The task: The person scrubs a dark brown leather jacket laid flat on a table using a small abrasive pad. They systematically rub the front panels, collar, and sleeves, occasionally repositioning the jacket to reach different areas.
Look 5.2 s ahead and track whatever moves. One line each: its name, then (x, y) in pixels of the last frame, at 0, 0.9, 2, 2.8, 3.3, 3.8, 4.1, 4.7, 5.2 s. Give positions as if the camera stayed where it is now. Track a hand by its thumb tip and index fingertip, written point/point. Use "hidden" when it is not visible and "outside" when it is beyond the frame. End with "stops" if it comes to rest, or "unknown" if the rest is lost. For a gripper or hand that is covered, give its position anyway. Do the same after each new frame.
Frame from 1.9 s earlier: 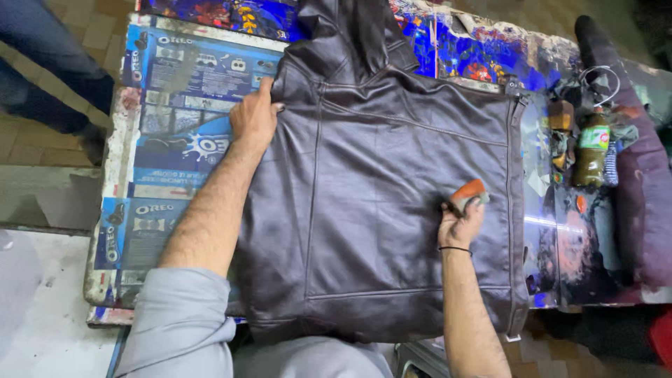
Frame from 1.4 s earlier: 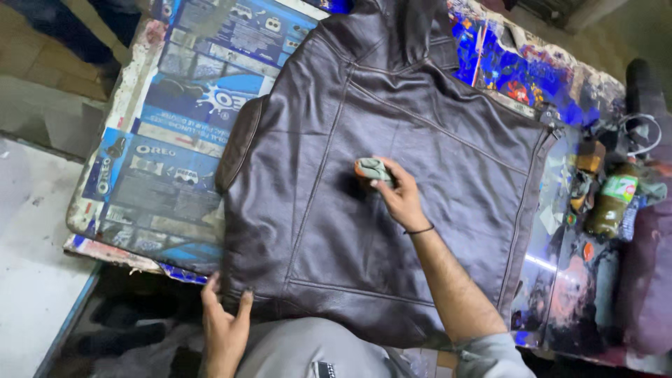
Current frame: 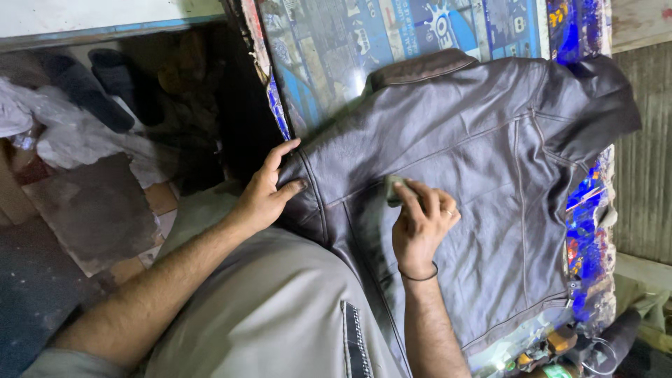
dark brown leather jacket: (460, 205) (460, 207) (434, 209) (427, 209) (423, 206) (427, 205) (421, 205) (425, 207) (427, 207)
small orange and grey-green abrasive pad: (395, 190) (401, 175) (431, 158) (501, 134) (508, 132) (476, 141) (505, 132) (515, 130) (499, 137)
left hand: (303, 184)/(299, 141) (294, 173)/(290, 138) (276, 179)/(273, 147) (257, 184)/(253, 152) (246, 186)/(241, 152) (269, 172)/(264, 132) (266, 171)/(264, 134) (266, 177)/(265, 139) (268, 181)/(268, 143)
right hand: (386, 204)/(375, 188) (403, 199)/(395, 177) (434, 178)/(426, 161) (489, 152)/(486, 134) (516, 147)/(515, 127) (476, 146)/(484, 134) (499, 137)/(507, 129) (515, 138)/(525, 125) (506, 136)/(515, 136)

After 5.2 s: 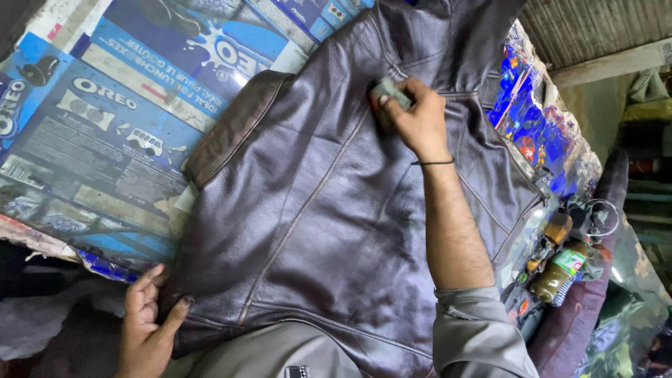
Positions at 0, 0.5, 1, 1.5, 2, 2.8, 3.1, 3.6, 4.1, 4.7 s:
dark brown leather jacket: (362, 205) (361, 209) (363, 208) (369, 208) (374, 190) (366, 196) (358, 208) (360, 208) (343, 229) (335, 232)
small orange and grey-green abrasive pad: (388, 96) (406, 103) (384, 101) (342, 172) (267, 295) (366, 310) (366, 338) (314, 337) (251, 317) (314, 327)
left hand: (188, 300)/(162, 265) (193, 304)/(167, 268) (195, 306)/(169, 270) (199, 296)/(176, 258) (200, 286)/(181, 248) (201, 304)/(199, 273) (183, 262)/(155, 228) (199, 241)/(188, 226) (187, 252)/(193, 237) (181, 254)/(189, 241)
right hand: (394, 92)/(404, 84) (400, 112)/(406, 97) (393, 119)/(396, 94) (347, 190)/(349, 170) (288, 300)/(281, 277) (370, 316)/(378, 300) (363, 345)/(381, 333) (315, 357)/(321, 336) (268, 335)/(261, 321) (321, 342)/(321, 328)

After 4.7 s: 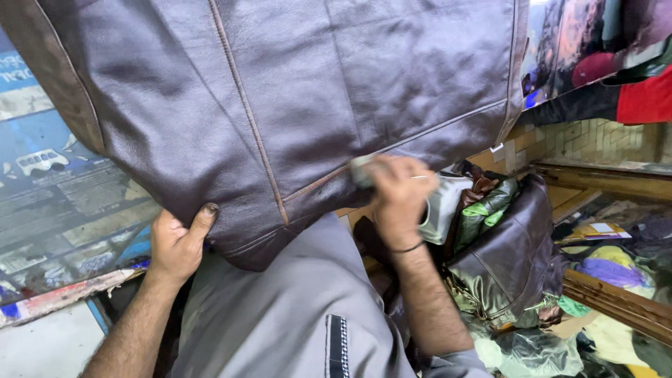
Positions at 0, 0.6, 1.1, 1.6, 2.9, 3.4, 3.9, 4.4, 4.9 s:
dark brown leather jacket: (315, 73) (318, 76) (308, 73) (291, 74) hidden hidden (281, 15) outside outside
small orange and grey-green abrasive pad: (362, 170) (378, 164) (409, 142) (478, 119) (496, 111) (508, 104) (515, 112) (470, 122) (494, 15)
left hand: (209, 209)/(207, 194) (193, 216)/(188, 196) (173, 221)/(164, 204) (141, 225)/(127, 216) unknown
right hand: (378, 176)/(368, 166) (405, 164)/(398, 158) (429, 150)/(416, 140) (478, 123)/(470, 110) (503, 119)/(496, 104) (513, 112)/(507, 97) (512, 121)/(520, 105) (471, 124)/(484, 111) (504, 14)/outside

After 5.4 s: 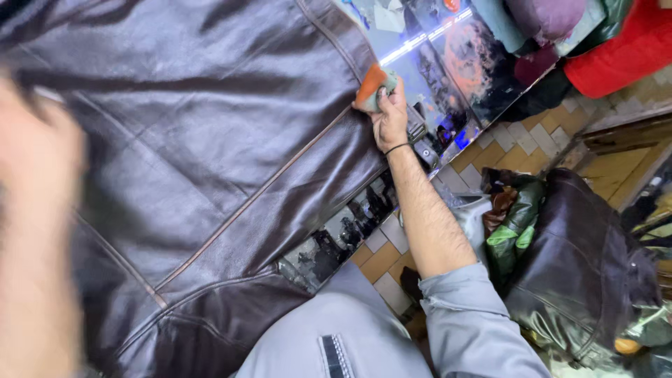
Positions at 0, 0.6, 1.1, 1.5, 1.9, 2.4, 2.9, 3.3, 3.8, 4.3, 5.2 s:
dark brown leather jacket: (178, 136) (190, 158) (181, 156) (201, 149) (227, 136) (224, 145) (221, 159) (224, 158) (221, 162) (219, 176) (213, 174)
small orange and grey-green abrasive pad: (376, 87) (403, 101) (378, 71) (449, 69) (433, 159) (397, 152) (427, 131) (391, 154) (399, 150) (369, 176) (352, 197)
left hand: (121, 133)/(104, 121) (286, 284)/(284, 241) (291, 231)/(280, 216) (362, 160)/(363, 135) (363, 165)/(362, 142) (367, 170)/(363, 139) (355, 183)/(348, 152) (353, 192)/(343, 157) (347, 207)/(338, 167) (319, 220)/(311, 189) (300, 265)/(285, 227)
right hand: (382, 85)/(382, 67) (409, 101)/(411, 78) (384, 63)/(382, 41) (452, 75)/(454, 52) (433, 161)/(437, 146) (397, 152)/(404, 139) (426, 140)/(429, 125) (415, 153)/(397, 146) (417, 152)/(401, 142) (388, 176)/(369, 168) (378, 195)/(360, 185)

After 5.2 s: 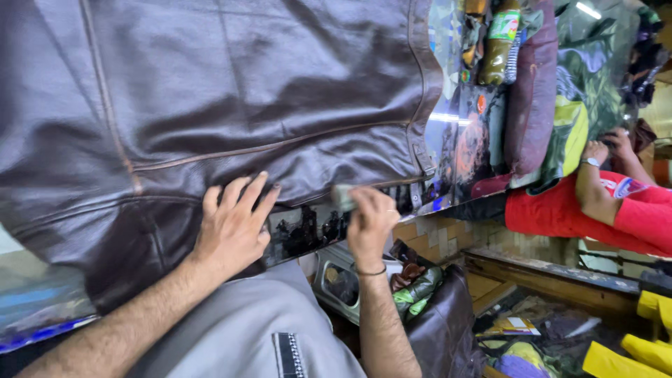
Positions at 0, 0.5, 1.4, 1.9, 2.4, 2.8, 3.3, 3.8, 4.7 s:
dark brown leather jacket: (231, 94) (217, 91) (233, 87) (233, 90) (224, 98) (224, 95) (223, 92) (224, 93) (228, 99)
small orange and grey-green abrasive pad: (343, 197) (402, 157) (288, 211) (289, 212) (321, 205) (304, 208) (317, 208) (365, 167) (284, 212)
left hand: (263, 232)/(274, 189) (233, 239)/(266, 174) (234, 235)/(273, 164) (234, 236)/(276, 165) (233, 236)/(274, 166) (233, 239)/(274, 168) (249, 237)/(278, 176) (270, 222)/(285, 179) (264, 225)/(289, 175)
right hand: (366, 209)/(359, 192) (405, 159)/(413, 142) (305, 221)/(283, 206) (304, 223)/(284, 207) (335, 213)/(322, 200) (317, 218)/(302, 205) (329, 226)/(318, 207) (367, 175)/(377, 155) (310, 219)/(288, 211)

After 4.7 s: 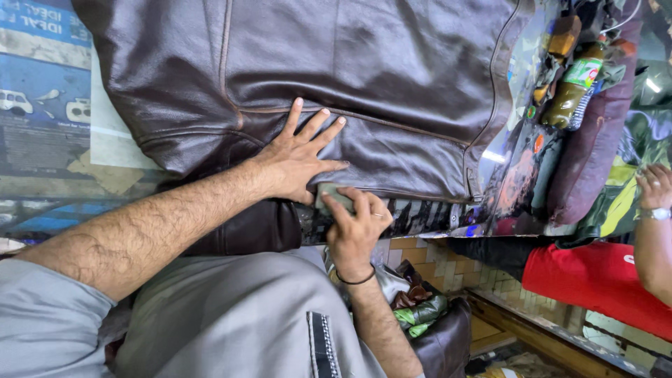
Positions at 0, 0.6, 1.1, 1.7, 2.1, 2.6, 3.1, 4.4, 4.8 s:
dark brown leather jacket: (310, 79) (308, 71) (304, 72) (307, 75) (333, 64) (358, 58) (345, 50) (324, 79) (314, 78)
small orange and grey-green abrasive pad: (332, 197) (394, 196) (408, 201) (466, 210) (452, 185) (378, 173) (342, 184) (340, 215) (354, 221)
left hand: (309, 206)/(344, 165) (307, 207)/(343, 165) (304, 209)/(341, 166) (302, 204)/(335, 163) (288, 226)/(288, 192) (296, 223)/(292, 189) (270, 231)/(272, 195) (270, 240)/(280, 212) (253, 231)/(268, 214)
right hand: (354, 211)/(337, 197) (398, 209)/(394, 189) (415, 210)/(412, 194) (464, 222)/(474, 203) (453, 191)/(466, 177) (392, 178)/(384, 153) (343, 187)/(345, 166) (340, 220)/(351, 202) (347, 223)/(362, 204)

